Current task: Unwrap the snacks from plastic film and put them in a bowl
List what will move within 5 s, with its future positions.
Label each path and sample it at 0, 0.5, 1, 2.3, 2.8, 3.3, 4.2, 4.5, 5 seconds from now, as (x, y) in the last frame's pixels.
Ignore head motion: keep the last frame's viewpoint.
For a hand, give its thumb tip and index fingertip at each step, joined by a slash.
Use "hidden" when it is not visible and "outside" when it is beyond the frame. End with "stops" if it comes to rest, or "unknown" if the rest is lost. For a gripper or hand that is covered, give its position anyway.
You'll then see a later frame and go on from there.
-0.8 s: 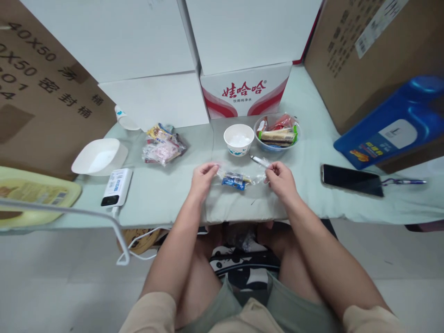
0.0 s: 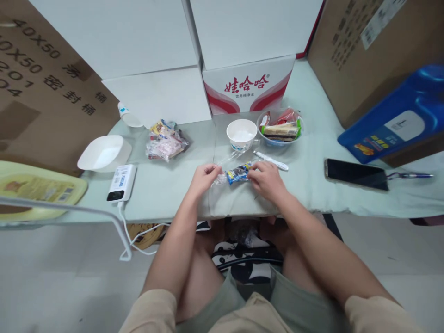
blue snack packet: (238, 174) (234, 178) (233, 180) hidden (272, 117) stops
clear plastic film: (234, 170) (221, 175) (219, 177) (231, 175) (231, 176) (228, 180) (240, 187) (244, 184) (244, 186)
left hand: (223, 166)/(222, 174) (215, 155)/(214, 163) (218, 155)/(218, 161) (203, 154)/(202, 157) (206, 152)/(205, 156) (208, 151)/(206, 155) (226, 214)/(228, 198) (220, 204)/(226, 200) (208, 194)/(202, 191)
right hand: (251, 178)/(245, 179) (243, 187)/(235, 181) (242, 182)/(230, 170) unknown

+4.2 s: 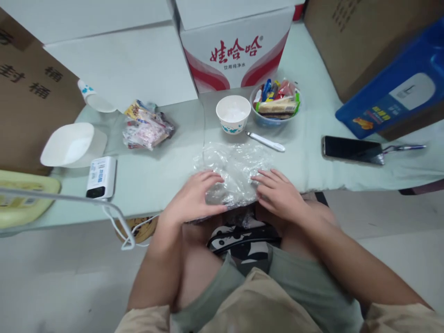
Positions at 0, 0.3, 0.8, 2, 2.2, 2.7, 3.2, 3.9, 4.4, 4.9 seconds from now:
clear plastic film: (234, 173) (238, 169) (239, 172) (232, 171) (234, 184) (233, 190) (228, 172) (225, 172) (222, 168) (218, 163)
left hand: (221, 203)/(222, 185) (214, 193)/(220, 188) (200, 183)/(192, 180) (201, 164)/(197, 150) (203, 167)/(202, 146) (207, 166)/(207, 146) (218, 160)/(219, 155) (208, 157)/(204, 148) (208, 160)/(204, 141) (213, 158)/(211, 156)
right hand: (258, 198)/(253, 195) (267, 186)/(263, 174) (285, 172)/(295, 174) (267, 174)/(259, 160) (267, 193)/(262, 176) (228, 174)/(224, 162) (230, 157)/(232, 151) (267, 133)/(257, 117) (227, 164)/(237, 132) (226, 156)/(228, 151)

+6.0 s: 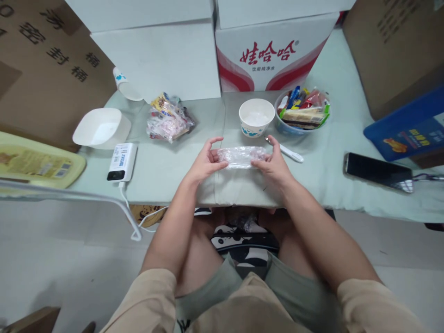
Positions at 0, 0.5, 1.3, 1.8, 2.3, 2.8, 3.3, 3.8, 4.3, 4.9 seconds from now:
white utility knife: (287, 152) (287, 152) (287, 152) (287, 152) (287, 152) (287, 152) (287, 152) (287, 152) (280, 148) (248, 153)
clear plastic film: (240, 157) (244, 152) (261, 128) hidden hidden hidden hidden (252, 124) stops
red and white snack packet: (166, 126) (166, 126) (166, 126) (166, 126) (166, 126) (166, 126) (202, 131) (229, 156) (221, 140) (231, 150)
clear plastic film: (166, 126) (166, 126) (166, 126) (166, 126) (166, 126) (166, 126) (202, 131) (229, 156) (221, 140) (231, 150)
left hand: (230, 165)/(224, 141) (236, 156)/(228, 150) (236, 148)/(234, 144) (226, 148)/(225, 157) (215, 147)/(216, 160) (176, 146)/(175, 163) (166, 150)/(164, 168) (218, 150)/(228, 152) (219, 140)/(217, 136) (237, 158)/(226, 148)
right hand: (249, 160)/(260, 137) (250, 157)/(253, 158) (260, 135)/(267, 136) (251, 131)/(249, 129) (252, 128)/(248, 131) (175, 147)/(158, 127) (203, 142)/(189, 127) (237, 169)/(222, 165) (281, 155)/(282, 147) (252, 166)/(250, 165)

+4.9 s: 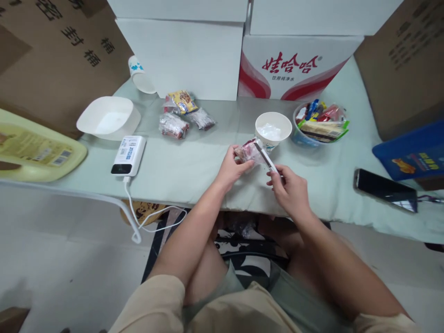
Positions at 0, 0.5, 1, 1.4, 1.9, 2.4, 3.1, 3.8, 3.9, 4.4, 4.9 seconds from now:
white utility knife: (267, 159) (272, 166) (279, 167) (281, 171) stops
red and white snack packet: (248, 154) (231, 144) (248, 166) (252, 164) (252, 168) (253, 165) (255, 160) (277, 163) (292, 151) (329, 110) (328, 109)
clear plastic film: (248, 154) (233, 144) (248, 166) (252, 163) (251, 168) (238, 174) (238, 167) (212, 159) (211, 162) (215, 160) (217, 161)
left hand: (256, 163)/(244, 151) (237, 147)/(223, 136) (239, 146)/(243, 158) (251, 159)/(245, 152) (248, 153)/(242, 158) unknown
right hand: (271, 173)/(268, 171) (276, 173)/(271, 173) (296, 163)/(287, 163) (267, 176)/(266, 159) (262, 178)/(256, 167) (250, 205)/(241, 204) (253, 166)/(261, 151) (281, 159)/(275, 155) (295, 150)/(295, 141) (323, 121)/(317, 104) (305, 128)/(304, 112)

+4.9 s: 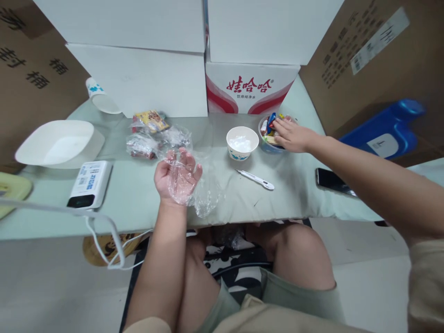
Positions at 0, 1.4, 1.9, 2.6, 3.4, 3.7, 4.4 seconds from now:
clear plastic film: (194, 179) (228, 177) (228, 177) (237, 173) (245, 191) (241, 187) (228, 184)
left hand: (169, 156)/(172, 156) (210, 171)/(206, 172) (194, 161)/(187, 170) (200, 176)/(184, 158) (207, 178)/(202, 171) (208, 178)/(203, 165) (206, 175)/(195, 159)
right hand: (270, 140)/(268, 126) (262, 167)/(267, 154) (260, 171)/(267, 155) (274, 172)/(273, 161) (281, 168)/(278, 170) (275, 170)/(273, 165) (257, 215)/(238, 195)

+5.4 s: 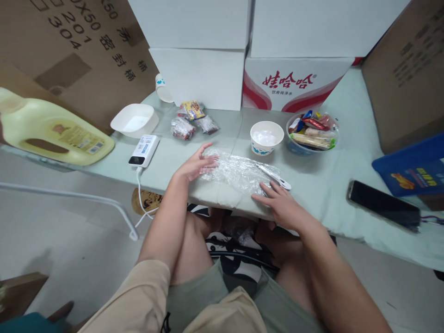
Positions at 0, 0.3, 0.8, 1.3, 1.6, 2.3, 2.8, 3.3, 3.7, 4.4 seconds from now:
clear plastic film: (237, 174) (235, 179) (247, 193) (247, 183) (249, 179) (256, 175) (251, 178) (247, 183) (244, 188) (248, 176)
left hand: (215, 162)/(212, 144) (214, 168)/(216, 151) (222, 173)/(233, 158) (230, 163)/(232, 147) (229, 145)/(233, 143) (250, 175)/(246, 153) (244, 177)/(243, 156) (240, 174)/(243, 172) (243, 168)/(241, 172) (244, 166)/(241, 161)
right hand: (275, 211)/(252, 197) (279, 217)/(255, 203) (249, 185)/(249, 161) (247, 176)/(251, 176) (255, 169)/(261, 171) (266, 177)/(277, 153) (265, 172)/(266, 158) (262, 180)/(259, 176) (255, 183)/(262, 167) (259, 168)/(257, 170)

